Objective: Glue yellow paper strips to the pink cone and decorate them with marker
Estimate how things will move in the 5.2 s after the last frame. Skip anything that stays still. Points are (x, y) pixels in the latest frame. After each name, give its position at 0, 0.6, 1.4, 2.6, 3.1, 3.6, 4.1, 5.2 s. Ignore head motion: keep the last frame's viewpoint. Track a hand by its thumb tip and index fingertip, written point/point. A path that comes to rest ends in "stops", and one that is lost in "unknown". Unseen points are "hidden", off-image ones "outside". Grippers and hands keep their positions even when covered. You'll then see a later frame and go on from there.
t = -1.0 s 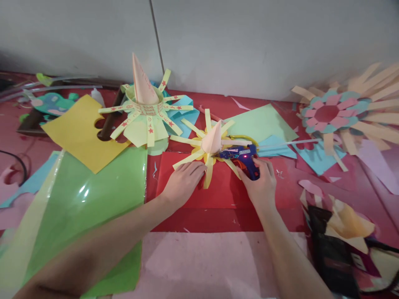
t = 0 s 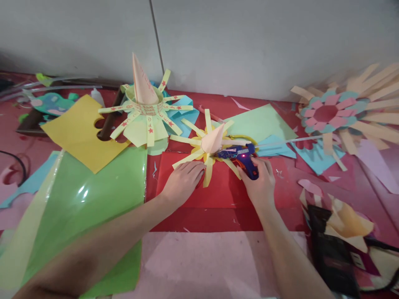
blue hot glue gun: (243, 155) (244, 156) (245, 156) (255, 154) stops
left hand: (202, 170)/(205, 167) (202, 170)/(205, 168) (202, 170)/(206, 168) (208, 176)/(212, 167) stops
right hand: (241, 166)/(248, 159) (242, 166)/(249, 159) (242, 168)/(251, 160) (250, 165)/(260, 159) (249, 165)/(258, 159) stops

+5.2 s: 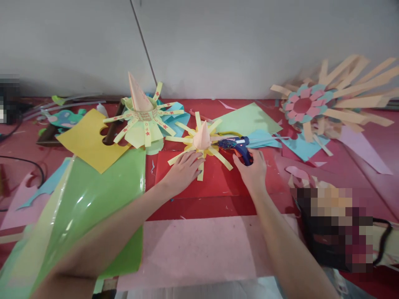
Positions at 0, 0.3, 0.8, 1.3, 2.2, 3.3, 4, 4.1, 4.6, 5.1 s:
blue hot glue gun: (239, 146) (241, 145) (246, 142) (254, 139) (256, 140) (234, 147) stops
left hand: (199, 169)/(204, 161) (198, 169)/(203, 160) (193, 138)/(193, 132) (201, 130)/(198, 126) (204, 133)/(201, 119) (201, 168)/(205, 157) (202, 171)/(204, 165) stops
right hand: (235, 156)/(243, 151) (237, 155)/(245, 149) (242, 151)/(249, 147) (249, 148)/(256, 146) (251, 148)/(257, 147) (233, 156)/(240, 151) (230, 158)/(236, 150) stops

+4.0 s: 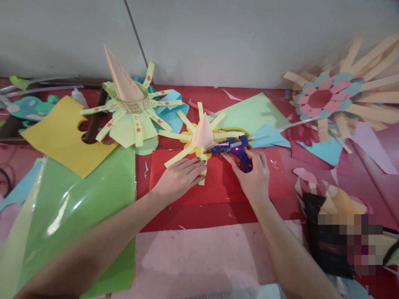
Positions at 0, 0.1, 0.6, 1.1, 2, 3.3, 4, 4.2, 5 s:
blue hot glue gun: (236, 149) (236, 149) (237, 149) (237, 149) (237, 150) (253, 145) stops
left hand: (203, 175)/(206, 168) (203, 175)/(206, 168) (203, 176)/(206, 169) (203, 176)/(205, 168) (198, 178)/(208, 175) (197, 179)/(212, 175) (199, 173)/(207, 165) stops
right hand: (235, 160)/(242, 151) (235, 160)/(242, 152) (236, 159)/(243, 152) (236, 159)/(242, 152) (234, 161)/(243, 153) (246, 157)/(256, 151) stops

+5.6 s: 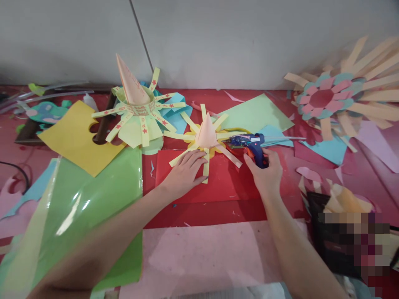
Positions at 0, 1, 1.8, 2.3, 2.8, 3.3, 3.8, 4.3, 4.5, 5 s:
blue hot glue gun: (252, 144) (251, 144) (251, 145) (250, 144) (251, 145) (250, 144) (261, 142) (301, 138) (295, 141) (288, 141)
right hand: (247, 155)/(257, 151) (245, 156)/(255, 150) (245, 155)/(255, 150) (245, 156)/(255, 151) (245, 156)/(255, 150) (244, 155)/(254, 151) (252, 153)/(264, 149) (287, 148)/(301, 148) (283, 147)/(300, 148) (256, 153)/(256, 152)

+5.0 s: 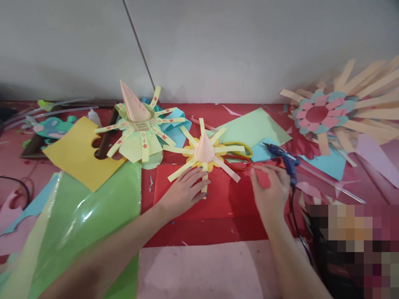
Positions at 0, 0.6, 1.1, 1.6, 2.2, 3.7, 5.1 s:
small pink cone with plain yellow strips: (204, 151) (204, 152) (207, 153) (206, 153) (206, 153) (210, 158) (209, 160)
left hand: (205, 190)/(209, 182) (206, 193)/(209, 179) (206, 192)/(210, 179) (207, 199)/(215, 188) (203, 188)/(209, 183) (206, 193)/(211, 186) (207, 192)/(211, 185)
right hand: (254, 170)/(254, 168) (232, 178)/(232, 179) (234, 176)/(235, 179) (231, 180)/(230, 182) (239, 179)/(238, 180) (238, 174)/(236, 178) (235, 181)/(222, 171)

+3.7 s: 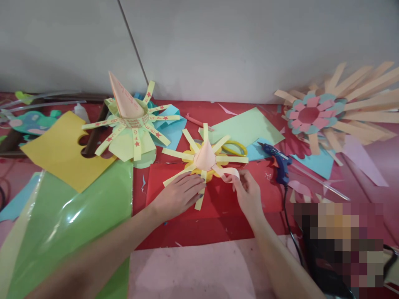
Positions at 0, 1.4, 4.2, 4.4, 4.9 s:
small pink cone with plain yellow strips: (204, 158) (204, 160) (202, 173) stops
yellow and red handled scissors: (229, 151) (229, 151) (230, 152) (227, 149) (221, 126)
left hand: (200, 193)/(206, 186) (201, 192)/(206, 185) (175, 257)/(190, 235) (176, 266)/(189, 244) (181, 276)/(197, 240)
right hand: (233, 174)/(231, 178) (230, 181)/(217, 171) (235, 156)/(234, 150) (232, 159)/(230, 150) (235, 125)/(230, 123)

